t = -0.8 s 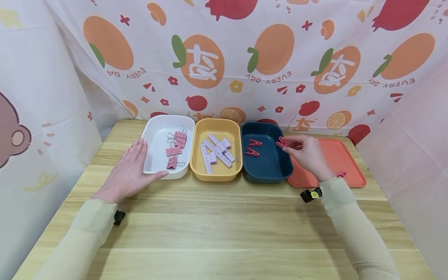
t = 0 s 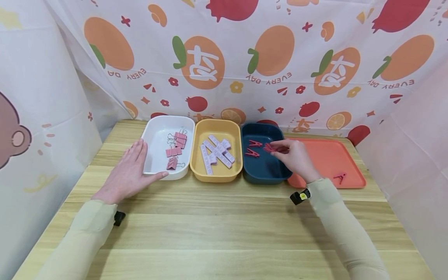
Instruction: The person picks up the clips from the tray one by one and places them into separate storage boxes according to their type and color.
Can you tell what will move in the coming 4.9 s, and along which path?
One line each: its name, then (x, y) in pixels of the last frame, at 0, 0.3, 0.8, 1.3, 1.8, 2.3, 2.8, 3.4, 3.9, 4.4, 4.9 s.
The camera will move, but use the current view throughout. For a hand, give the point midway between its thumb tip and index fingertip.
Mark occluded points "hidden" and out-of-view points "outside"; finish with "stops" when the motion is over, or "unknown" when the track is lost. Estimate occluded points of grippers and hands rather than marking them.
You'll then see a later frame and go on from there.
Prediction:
red plastic clothespin: (270, 148) (262, 164) stops
right hand: (260, 149) (260, 149) (270, 145) (286, 142) (302, 141) (316, 141) (325, 142) (332, 148) (335, 157) (334, 171) (331, 176)

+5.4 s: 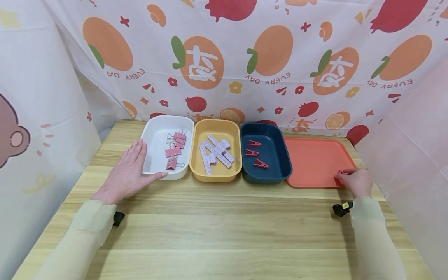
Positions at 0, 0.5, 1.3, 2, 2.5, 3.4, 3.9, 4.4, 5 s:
red plastic clothespin: (341, 173) (340, 172) (335, 166) (326, 158) (318, 152) (295, 144) (285, 143) (280, 141) (271, 153)
right hand: (329, 175) (328, 173) (323, 167) (315, 159) (307, 152) (283, 143) (274, 143) (268, 141) (262, 140)

